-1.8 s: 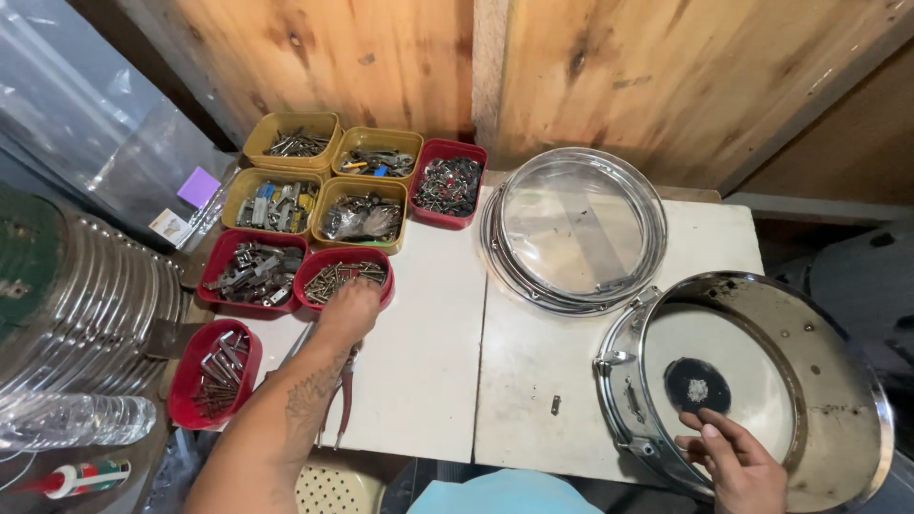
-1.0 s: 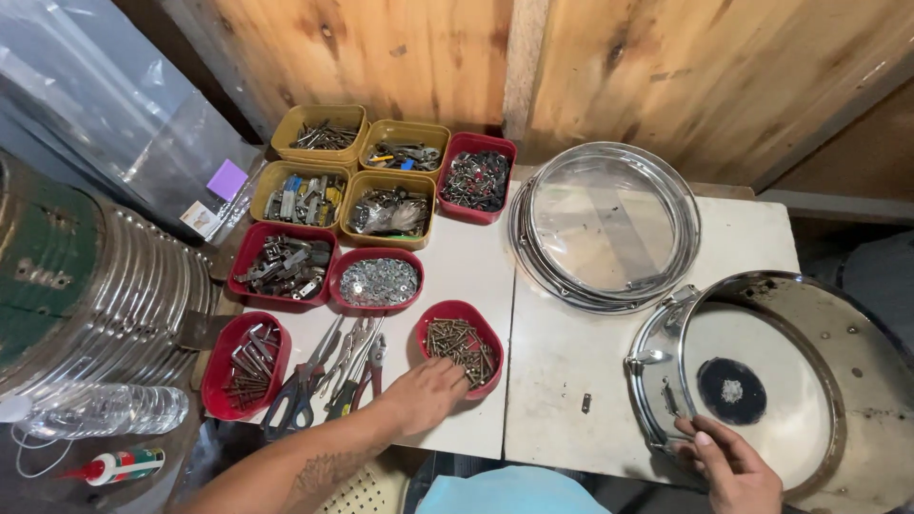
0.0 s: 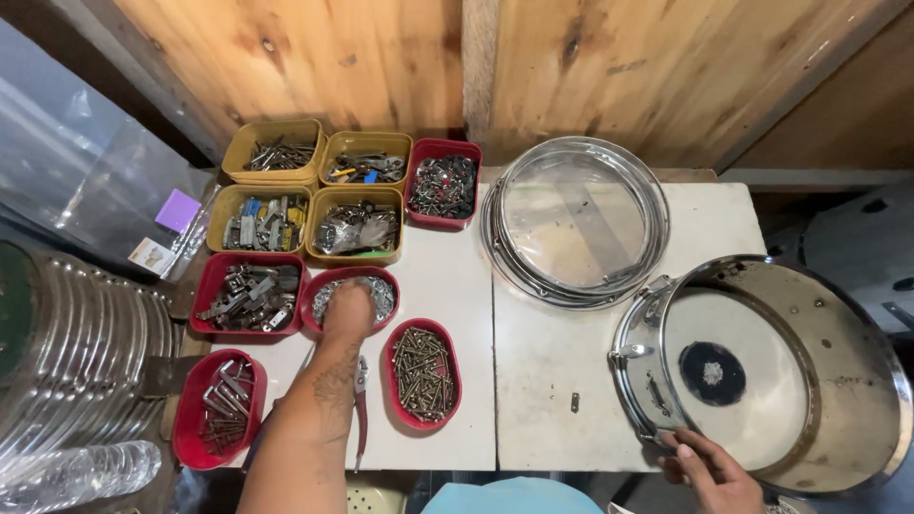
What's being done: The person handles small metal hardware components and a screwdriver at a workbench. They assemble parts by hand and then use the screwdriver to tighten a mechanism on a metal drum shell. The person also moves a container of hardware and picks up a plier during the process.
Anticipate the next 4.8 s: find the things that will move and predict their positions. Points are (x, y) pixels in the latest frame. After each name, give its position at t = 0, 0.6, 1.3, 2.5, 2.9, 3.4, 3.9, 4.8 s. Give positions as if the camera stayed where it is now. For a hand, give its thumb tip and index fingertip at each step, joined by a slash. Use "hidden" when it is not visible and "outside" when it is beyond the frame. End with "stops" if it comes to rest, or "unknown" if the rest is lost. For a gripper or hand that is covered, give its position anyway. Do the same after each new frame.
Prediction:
left hand: (360, 302)/(369, 294) (358, 301)/(358, 294) (539, 414)/(548, 409) (342, 322)/(358, 314) (344, 324)/(360, 315) (354, 319)/(360, 313) (352, 304)/(355, 300) (559, 414)/(563, 413)
right hand: (680, 441)/(677, 433) (666, 436)/(660, 428) (553, 403)/(545, 398) (562, 425)/(564, 414) (559, 427)/(560, 415) (567, 433)/(570, 421) (567, 432)/(569, 419) (571, 419)/(581, 410)

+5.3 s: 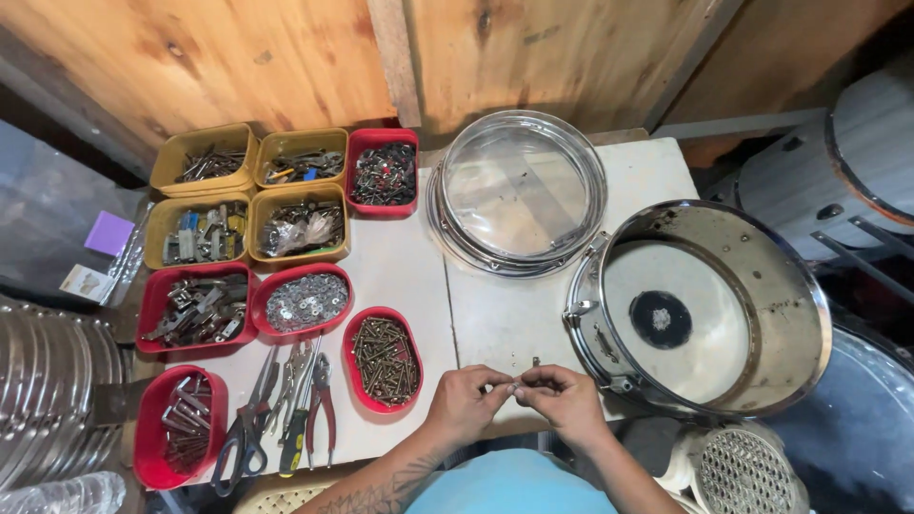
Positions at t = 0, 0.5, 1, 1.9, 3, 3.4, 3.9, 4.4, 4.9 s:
red oval tub of brass screws: (383, 360) (383, 358) (383, 352) (304, 297) stops
small metal clamp plate: (536, 361) (536, 361) (536, 361) (536, 361) (584, 376) (611, 384) (598, 385) (590, 380) (580, 377)
small metal screw: (517, 384) hidden hidden hidden hidden (619, 385) (597, 385) (587, 379) (580, 375)
left hand: (509, 386)/(510, 381) (376, 376)/(355, 371) (358, 387)/(367, 396) (342, 323)/(337, 325) (549, 361)/(543, 364) (613, 390)/(607, 387) (604, 389)/(596, 389) (596, 387)/(591, 389) (589, 389)/(579, 382)
right hand: (516, 393)/(522, 381) (516, 392)/(519, 387) (549, 395)/(552, 392) (615, 420)/(617, 412) (650, 412)/(645, 401) (625, 393)/(622, 382) (602, 393)/(600, 381) (591, 386)/(592, 376) (587, 376)/(586, 367)

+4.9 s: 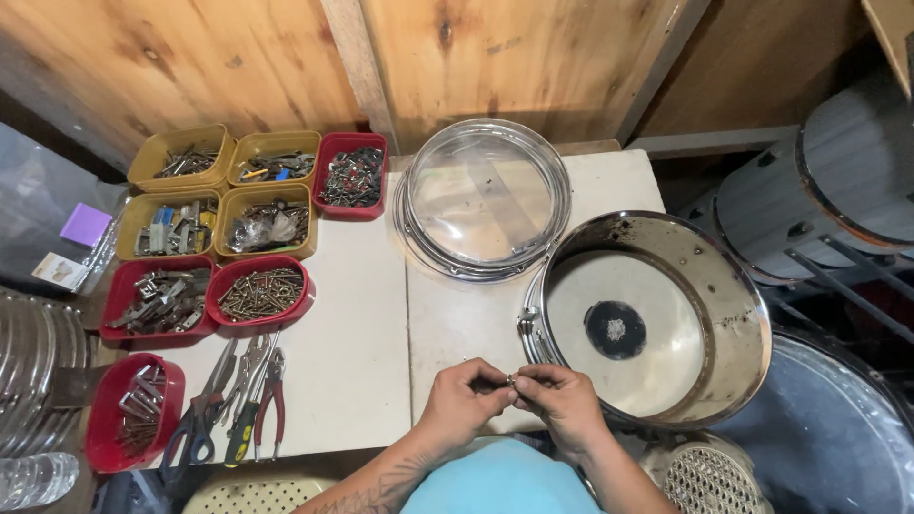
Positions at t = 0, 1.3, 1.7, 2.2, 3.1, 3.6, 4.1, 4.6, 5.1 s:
small metal clamp plate: (510, 381) (515, 384) (518, 390) (515, 400) (518, 405) (522, 404) (523, 402) (519, 397) (518, 394)
left hand: (513, 394)/(505, 386) (517, 394)/(511, 390) (514, 395)/(516, 394) (512, 398)/(516, 377) (512, 399)/(519, 393) (513, 398)/(522, 393) (519, 398)/(522, 392) (525, 410)/(525, 390) (519, 401)/(511, 400)
right hand: (518, 382)/(520, 373) (521, 390)/(524, 381) (522, 389)/(526, 383) (518, 394)/(525, 392) (533, 398)/(535, 386) (532, 398)/(528, 389) stops

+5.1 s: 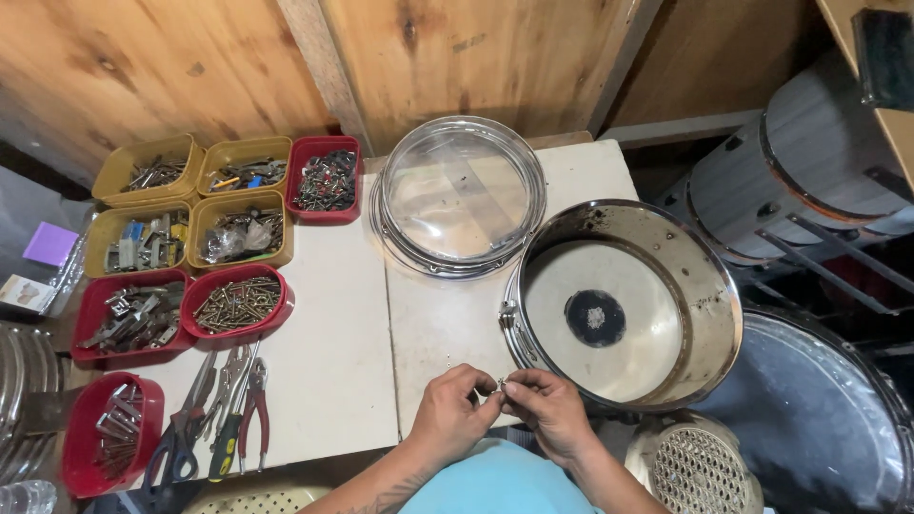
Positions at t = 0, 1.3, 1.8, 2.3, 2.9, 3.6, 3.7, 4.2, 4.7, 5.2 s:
small metal clamp plate: (500, 387) hidden hidden (497, 407) (504, 404) (511, 407) (512, 408) (510, 398) (509, 393) (506, 390)
left hand: (501, 394)/(493, 394) (501, 408)/(494, 401) (497, 409)/(494, 400) (497, 413)/(494, 405) (507, 410)/(503, 400) (517, 414)/(503, 407) (516, 416)/(505, 408) (503, 406)/(496, 405) (497, 399)/(495, 395) (486, 397)/(498, 393)
right hand: (508, 388)/(510, 380) (503, 399)/(503, 396) (509, 395)/(508, 388) (501, 400)/(501, 398) (502, 390)/(503, 386) (511, 396)/(508, 390) (511, 394)/(509, 388) (516, 391)/(514, 383) stops

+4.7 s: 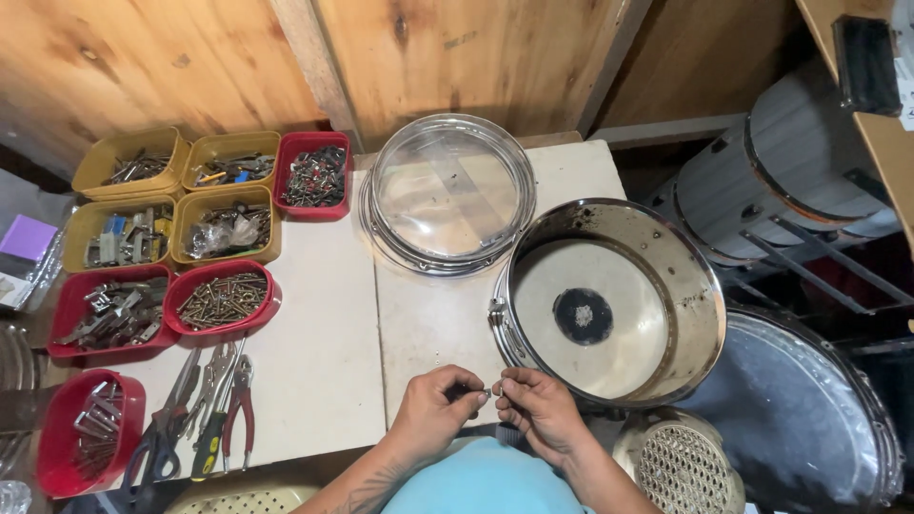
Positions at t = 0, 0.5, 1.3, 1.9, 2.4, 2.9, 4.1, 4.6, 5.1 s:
small metal clamp plate: (496, 390) (493, 387) (486, 364) (481, 347) (481, 350) (480, 360) (488, 370) (478, 372) (478, 372)
left hand: (483, 396)/(481, 392) (472, 394)/(484, 390) (487, 375)/(492, 373) (473, 345)/(470, 346) (478, 356)/(471, 357) (478, 365)/(465, 362) (467, 368)/(465, 369) (475, 369)/(470, 362) (475, 367)/(469, 361)
right hand: (504, 384)/(503, 375) (499, 382)/(499, 374) (494, 366)/(494, 365) (490, 338)/(487, 337) (487, 349)/(484, 347) (485, 358)/(479, 353) (491, 363)/(487, 368) (482, 371)/(476, 368) (483, 365)/(479, 367)

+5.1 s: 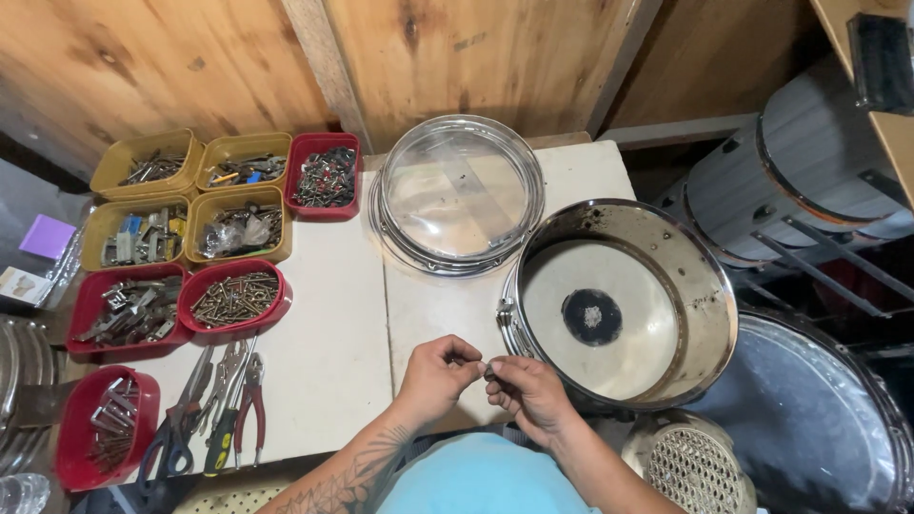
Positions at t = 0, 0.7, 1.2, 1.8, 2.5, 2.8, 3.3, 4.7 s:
small metal clamp plate: (487, 371) (485, 373) (485, 375) (485, 379) (486, 381) (486, 384) (502, 381) (523, 408)
left hand: (484, 366)/(478, 361) (482, 365)/(480, 360) (483, 370)/(477, 360) (481, 373)/(473, 366) (477, 376)/(474, 372) (477, 378)/(476, 374) (479, 373)/(484, 369) (508, 415)/(508, 408)
right hand: (492, 364)/(487, 367) (497, 363)/(496, 362) (495, 365)/(495, 365) (494, 371)/(492, 371) (492, 372)/(491, 374) (489, 379)/(488, 380) (505, 380)/(497, 376) (537, 405)/(527, 386)

